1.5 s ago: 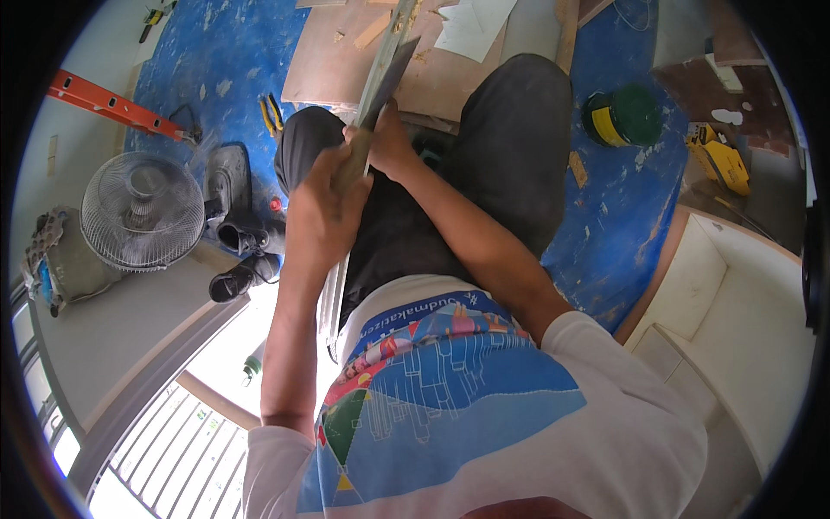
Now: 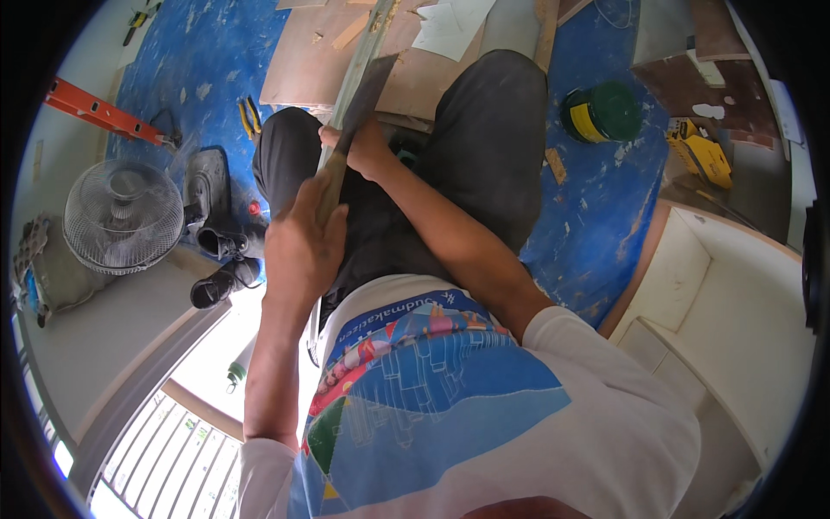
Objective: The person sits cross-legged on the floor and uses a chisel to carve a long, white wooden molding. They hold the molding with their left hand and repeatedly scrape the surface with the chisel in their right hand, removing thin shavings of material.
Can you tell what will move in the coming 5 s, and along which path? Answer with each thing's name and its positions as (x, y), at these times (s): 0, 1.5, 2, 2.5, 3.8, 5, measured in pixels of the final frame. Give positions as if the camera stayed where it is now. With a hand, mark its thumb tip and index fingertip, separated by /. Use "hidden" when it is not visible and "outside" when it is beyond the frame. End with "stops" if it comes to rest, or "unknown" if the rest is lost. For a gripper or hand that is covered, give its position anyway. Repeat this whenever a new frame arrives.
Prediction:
wide chisel with wooden handle: (345, 140) (269, 127) (180, 176) (218, 170) (226, 209) (291, 183)
long white molding strip: (337, 119) (343, 109) (298, 126) (330, 115) (306, 189) (334, 97)
left hand: (338, 210)/(322, 174) (250, 198)/(255, 171) (180, 271)/(183, 225) (206, 270)/(211, 218) (227, 281)/(229, 245) (284, 256)/(279, 229)
right hand: (322, 134)/(341, 106) (351, 65)/(344, 75) (324, 61)/(306, 72) (326, 107)/(339, 100) (320, 173)/(326, 179) (323, 174)/(331, 179)

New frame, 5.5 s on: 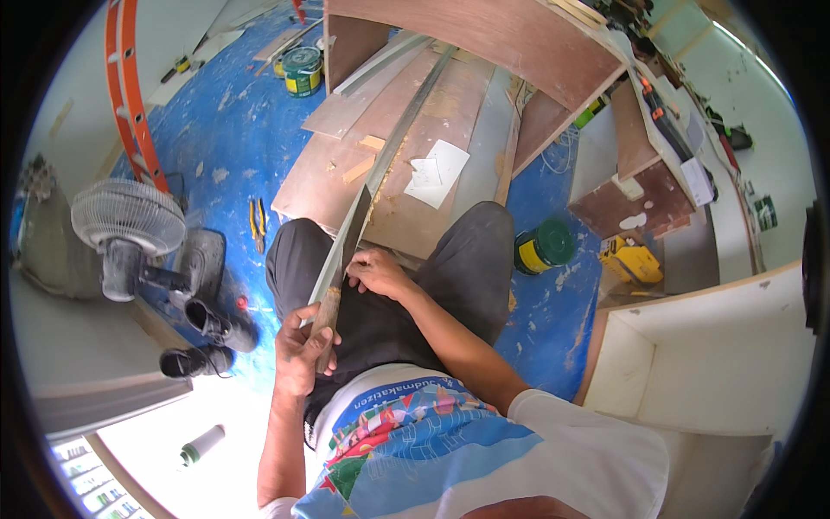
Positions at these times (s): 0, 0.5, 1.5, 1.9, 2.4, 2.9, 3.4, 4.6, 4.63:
wide chisel with wooden handle: (338, 275) (319, 276) (329, 266) (339, 254) (354, 279) (353, 288) (365, 283) (364, 271) (365, 272)
long white molding strip: (349, 227) (334, 238) (339, 263) (347, 247) (356, 236) (354, 239) (353, 244) (347, 250) (348, 251)
left hand: (327, 328)/(319, 309) (314, 331)/(308, 310) (315, 345)/(308, 306) (330, 323)/(312, 290) (335, 337)/(322, 301) (339, 346)/(332, 310) (354, 337)/(345, 306) (357, 327)/(346, 296) (358, 326)/(346, 295)
right hand: (348, 268)/(349, 276) (336, 280)/(342, 279) (345, 226)/(341, 222) (349, 230)/(349, 215) (337, 249)/(339, 237) (331, 256)/(333, 256) (338, 252)/(337, 252) (330, 280)/(333, 269) (331, 280)/(333, 267)

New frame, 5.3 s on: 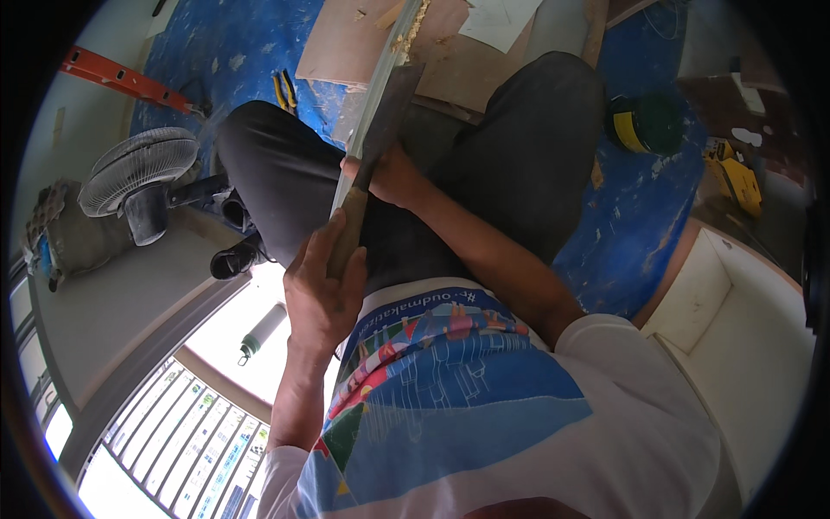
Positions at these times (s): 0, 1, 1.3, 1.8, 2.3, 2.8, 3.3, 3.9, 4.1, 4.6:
wide chisel with wooden handle: (364, 175) (365, 121) (349, 148) (372, 121) (371, 116) (356, 128) (352, 164) (359, 156) (358, 154) (334, 153)
long white molding strip: (366, 117) (377, 90) (369, 100) (367, 97) (367, 91) (377, 108) (374, 115) (376, 105) (378, 107) (369, 113)
left hand: (359, 244)/(342, 205) (344, 194)/(334, 167) (330, 226)/(314, 193) (362, 196)/(341, 160) (360, 189)/(340, 155) (335, 199)/(323, 174) (326, 239)/(311, 207) (335, 238)/(318, 202) (333, 239)/(317, 201) (310, 241)/(294, 196)
right hand: (344, 172)/(348, 140) (335, 151)/(366, 95) (336, 148)/(369, 91) (342, 146)/(374, 92) (334, 146)/(372, 95) (346, 132)/(365, 98) (353, 123)/(358, 108) (366, 104)/(364, 99) (396, 77)/(383, 77) (412, 40)/(408, 48)

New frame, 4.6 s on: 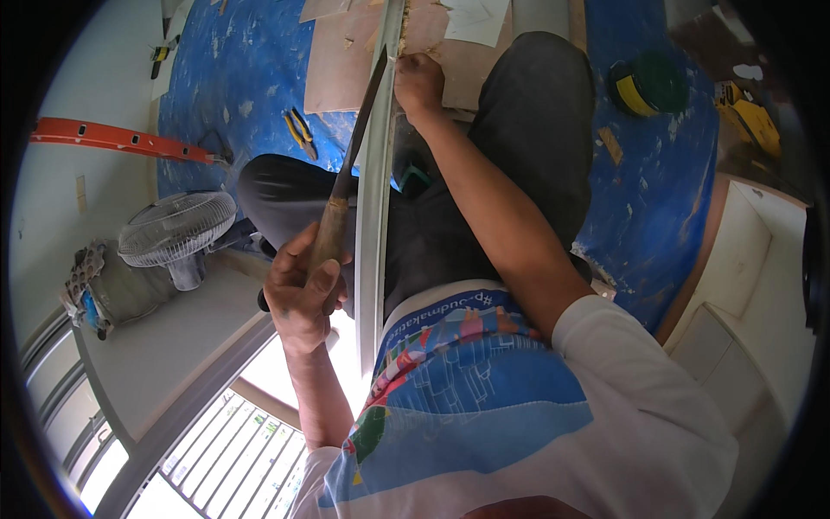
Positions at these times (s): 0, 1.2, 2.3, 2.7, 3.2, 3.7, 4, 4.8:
wide chisel with wooden handle: (342, 182) (364, 141) (383, 90) (377, 89) (382, 80) (380, 82) (383, 73) (380, 68)
long white molding strip: (377, 136) (371, 101) (374, 91) (387, 100) (373, 85) (371, 86) (374, 75) (375, 64)
left hand: (334, 264)/(315, 226) (362, 211)/(336, 188) (384, 146)/(362, 123) (371, 145)/(356, 131) (386, 140)/(364, 116) (388, 130)/(367, 109) (389, 125)/(368, 102) (378, 121)/(356, 97)
right hand: (398, 59)/(398, 67) (353, 127)/(372, 105) (364, 116)/(375, 93) (385, 100)/(358, 114) (388, 87)/(367, 101) (386, 101)/(363, 112) (389, 94)/(367, 105) (383, 98)/(358, 107)

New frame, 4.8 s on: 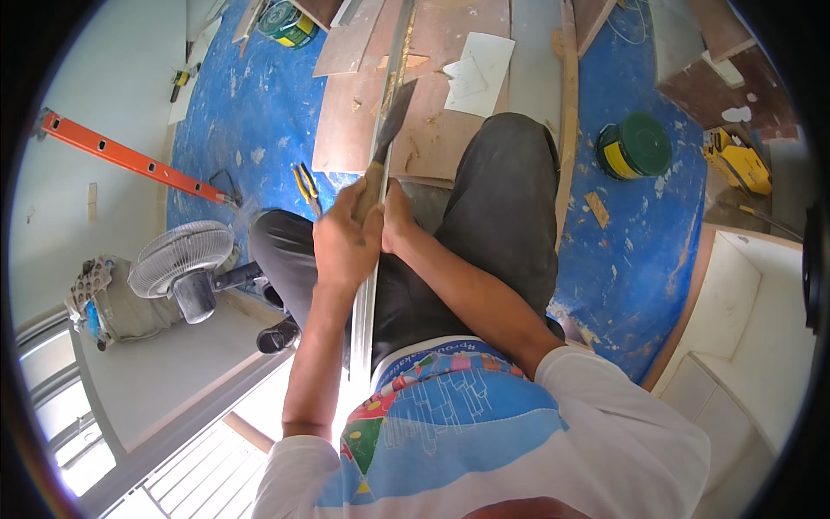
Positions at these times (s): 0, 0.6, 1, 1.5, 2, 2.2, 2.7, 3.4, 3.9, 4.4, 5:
wide chisel with wooden handle: (380, 154) (387, 164) (395, 152) (380, 182) (388, 161) (391, 129) (389, 154) (397, 176) (357, 218) (372, 217) (358, 253)
long white molding strip: (377, 140) (377, 163) (381, 154) (375, 172) (378, 161) (378, 142) (379, 153) (382, 166) (377, 191) (377, 190) (379, 205)
left hand: (376, 205)/(358, 179) (388, 216)/(372, 189) (396, 201)/(379, 180) (378, 241)/(364, 220) (386, 210)/(373, 192) (389, 175)/(377, 164) (385, 199)/(373, 181) (387, 223)/(376, 206) (336, 275)/(332, 258) (362, 273)/(355, 259) (340, 309)/(335, 292)
right hand: (383, 174)/(360, 181) (395, 173)/(369, 184) (391, 174)/(366, 182) (390, 170)/(362, 193) (389, 176)/(367, 187) (390, 170)/(367, 177) (393, 176)/(362, 180) (387, 179)/(368, 197) (382, 174)/(362, 196) stops

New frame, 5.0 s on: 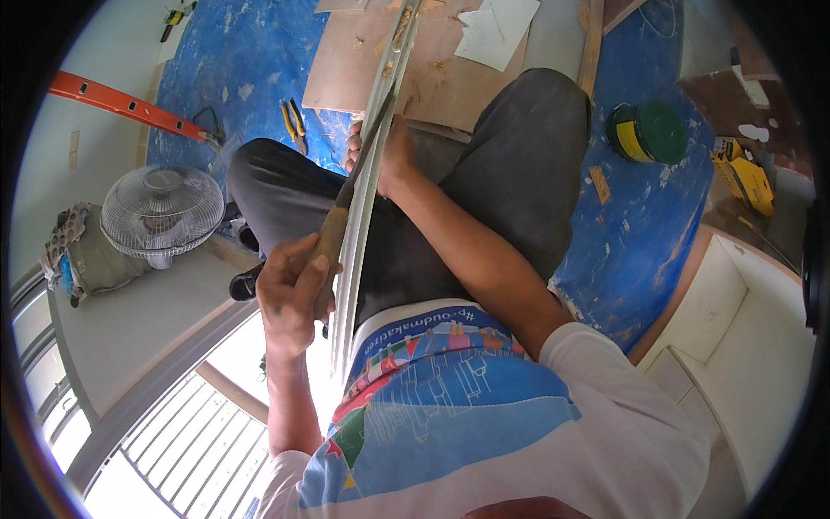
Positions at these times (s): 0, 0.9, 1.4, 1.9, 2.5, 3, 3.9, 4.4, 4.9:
wide chisel with wooden handle: (345, 195) (356, 201) (349, 190) (364, 199) (354, 155) (307, 200) (345, 153) (359, 132) (369, 83)
long white molding strip: (372, 145) (370, 142) (375, 156) (368, 156) (387, 113) (358, 124) (364, 121) (363, 117) (363, 89)
left hand: (320, 258)/(315, 238) (345, 257)/(339, 244) (331, 251)/(328, 236) (355, 263)/(347, 247) (327, 224)/(324, 205) (280, 296)/(275, 261) (331, 219)/(322, 204) (351, 195)/(337, 178) (361, 130)/(346, 122)
right hand: (383, 111)/(358, 129) (382, 114)/(359, 130) (383, 110)/(360, 127) (387, 111)/(363, 129) (411, 72)/(383, 79) (375, 93)/(350, 105) (348, 138)/(362, 115) (343, 142)/(365, 107) (342, 135)/(356, 119)

